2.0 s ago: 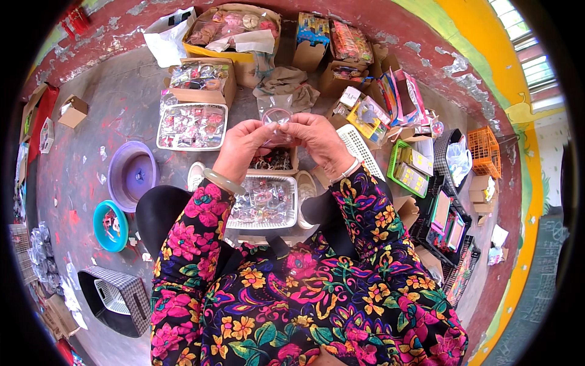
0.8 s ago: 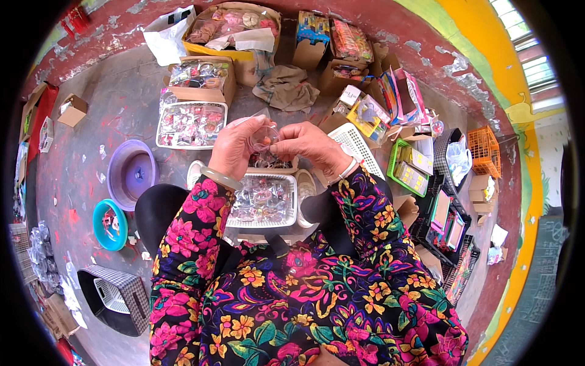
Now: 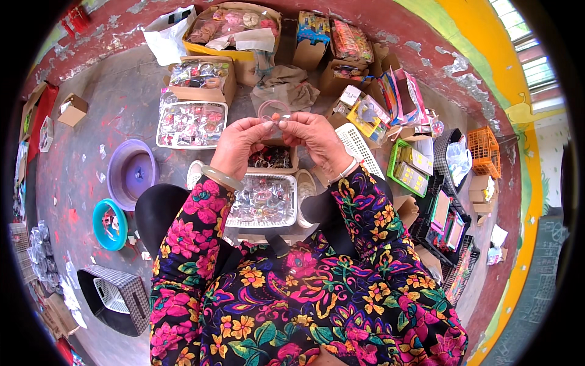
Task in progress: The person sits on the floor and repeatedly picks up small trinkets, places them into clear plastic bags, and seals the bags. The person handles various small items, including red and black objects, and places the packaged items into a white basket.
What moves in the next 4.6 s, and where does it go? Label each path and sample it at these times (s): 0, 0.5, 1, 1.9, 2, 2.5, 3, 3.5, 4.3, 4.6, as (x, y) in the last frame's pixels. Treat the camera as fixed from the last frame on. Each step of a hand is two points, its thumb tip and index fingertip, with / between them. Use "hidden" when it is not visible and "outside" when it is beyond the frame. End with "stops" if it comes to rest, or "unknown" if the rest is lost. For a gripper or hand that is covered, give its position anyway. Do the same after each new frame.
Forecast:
clear bag with pink hair tie: (273, 112) (277, 113) (287, 106) (259, 196) (258, 193) hidden hidden hidden hidden hidden
stack of clear bags with red strips: hidden hidden hidden (348, 153) (348, 153) (348, 153) (348, 153) (345, 154) (262, 105) (261, 115)
left hand: (265, 123)/(268, 124) (271, 127)/(272, 129) (253, 119)/(258, 115) (221, 108)/(232, 102) (221, 107)/(231, 101) (153, 90)/(163, 90) (187, 89)/(194, 93) (203, 95)/(211, 101) (259, 105)/(263, 99) (244, 99)/(255, 97)
right hand: (285, 121)/(280, 125) (292, 115)/(287, 118) (297, 113)/(294, 114) (264, 194)/(261, 193) (264, 191)/(262, 190) (323, 115)/(319, 112) (368, 165)/(367, 166) (349, 159)/(352, 158) (279, 118)/(280, 113) (282, 116)/(279, 121)

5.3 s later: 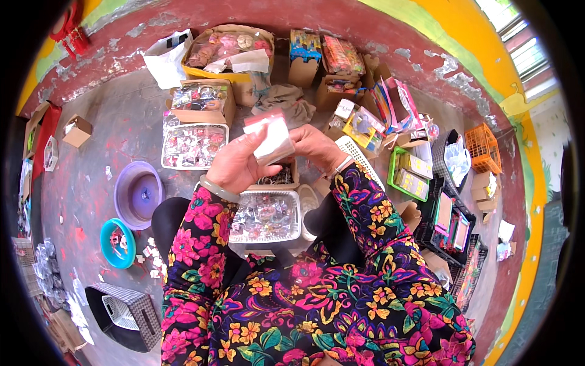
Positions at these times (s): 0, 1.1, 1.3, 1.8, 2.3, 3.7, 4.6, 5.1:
stack of clear bags with red strips: (271, 137) (264, 140) (264, 140) (256, 135) (261, 137) (270, 141) (274, 146) (279, 167)
left hand: (257, 128)/(275, 128) (276, 139)/(282, 132) (275, 139)/(280, 130) (260, 133)/(268, 129) (261, 133)/(272, 128) (276, 154)/(279, 142) (278, 159)/(284, 147) (281, 173)/(285, 159)
right hand: (279, 147)/(272, 148) (284, 129)/(289, 136) (284, 127)/(288, 133) (275, 139)/(283, 138) (276, 141)/(279, 136) (278, 151)/(276, 146) (275, 157)/(275, 154) (277, 152)/(273, 146)

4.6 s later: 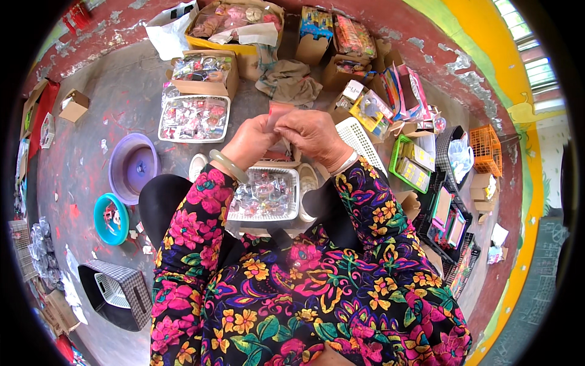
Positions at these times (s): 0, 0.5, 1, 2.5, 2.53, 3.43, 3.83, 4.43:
stack of clear bags with red strips: (281, 119) (283, 142) (283, 147) (360, 147) (360, 147) (352, 146) stops
single clear bag with red strip: hidden hidden (298, 116) hidden hidden (316, 119) (265, 109) hidden
left hand: (284, 133)/(291, 121) (286, 148)/(291, 134) (284, 153)/(290, 142) (281, 131)/(284, 131) (281, 132)/(285, 132) (257, 95)/(273, 102) (257, 107)/(267, 106) (270, 137)/(271, 132)
right hand: (281, 131)/(281, 127) (284, 125)/(280, 119) (309, 100)/(306, 100) (370, 156)/(371, 154) (370, 156)/(370, 154) (345, 98)/(339, 100) (294, 93)/(289, 94) (282, 134)/(274, 125)

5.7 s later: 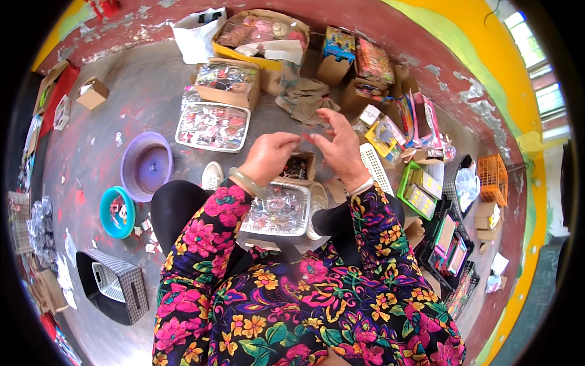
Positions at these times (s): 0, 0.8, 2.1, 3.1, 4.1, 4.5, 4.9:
single clear bag with red strip: (304, 140) (304, 133) (296, 150) (301, 140) (284, 137) (268, 127) (244, 112)
left hand: (295, 144)/(299, 141) (298, 139)/(305, 130) (291, 154)/(294, 150) (289, 152)/(294, 144) (284, 137)/(288, 136) (260, 121)/(267, 120) (230, 107)/(239, 102)
right hand: (319, 136)/(320, 115) (306, 143)/(307, 136) (302, 154)/(300, 152) (300, 155)/(297, 149) (294, 151)/(284, 135) (321, 124)/(318, 110) (303, 136)/(300, 135)

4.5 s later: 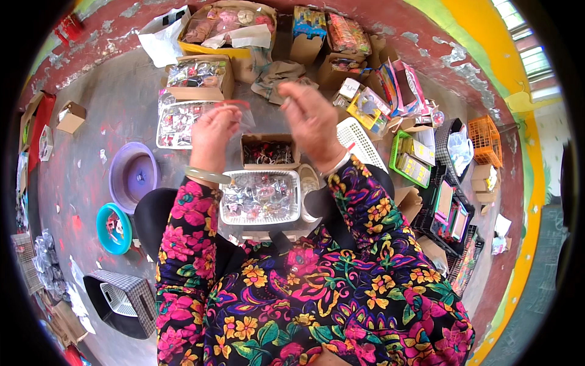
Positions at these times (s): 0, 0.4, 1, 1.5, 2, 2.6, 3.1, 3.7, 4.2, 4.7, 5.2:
single clear bag with red strip: (238, 115) (208, 105) (214, 120) (226, 121) (230, 115) (232, 108) (260, 125) (254, 146) (252, 143) (252, 140) (256, 139)
black hair tie with red ornament: hidden hidden hidden (270, 156) (268, 148) (276, 110) (267, 105) (259, 132) (257, 129) (257, 125) (265, 125)
left hand: (228, 111)/(236, 108) (192, 103)/(201, 96) (205, 119)/(216, 115) (214, 121)/(225, 115) (219, 114)/(229, 110) (224, 108)/(234, 104) (251, 119)/(262, 117) (242, 143)/(253, 145) (240, 136)/(251, 136) (239, 131)/(248, 129) (245, 130)/(255, 126)
right hand: (289, 102)/(284, 88) (280, 118)/(277, 118) (274, 154)/(271, 149) (271, 159)/(273, 155) (266, 146)/(268, 145) (279, 103)/(274, 96) (270, 106)/(270, 105) (264, 121)/(248, 104) (259, 138)/(245, 132) (264, 133)/(252, 123) (270, 127)/(267, 121)

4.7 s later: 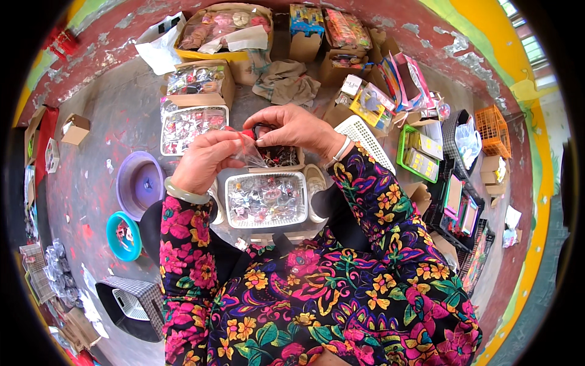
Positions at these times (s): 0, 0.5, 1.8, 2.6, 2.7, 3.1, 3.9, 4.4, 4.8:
single clear bag with red strip: (249, 149) (253, 147) (268, 145) (278, 153) (278, 154) (277, 154) (266, 134) stops
black hair tie with red ornament: (252, 134) (262, 132) (266, 138) (275, 139) (273, 143) (271, 148) (271, 130) stops
left hand: (234, 141)/(244, 138) (241, 139)/(251, 134) (268, 148)/(271, 139) (274, 153)/(277, 145) (275, 154)/(277, 145) (275, 154)/(279, 145) (267, 141)/(272, 126) (273, 146)/(277, 131) (268, 144)/(272, 126)
right hand: (260, 141)/(247, 131) (267, 134)/(263, 128) (273, 138)/(266, 133) (283, 135)/(275, 132) (281, 136)/(273, 135) (276, 142)/(266, 138) (283, 123)/(279, 113) (280, 129)/(274, 121) (278, 127)/(276, 119)

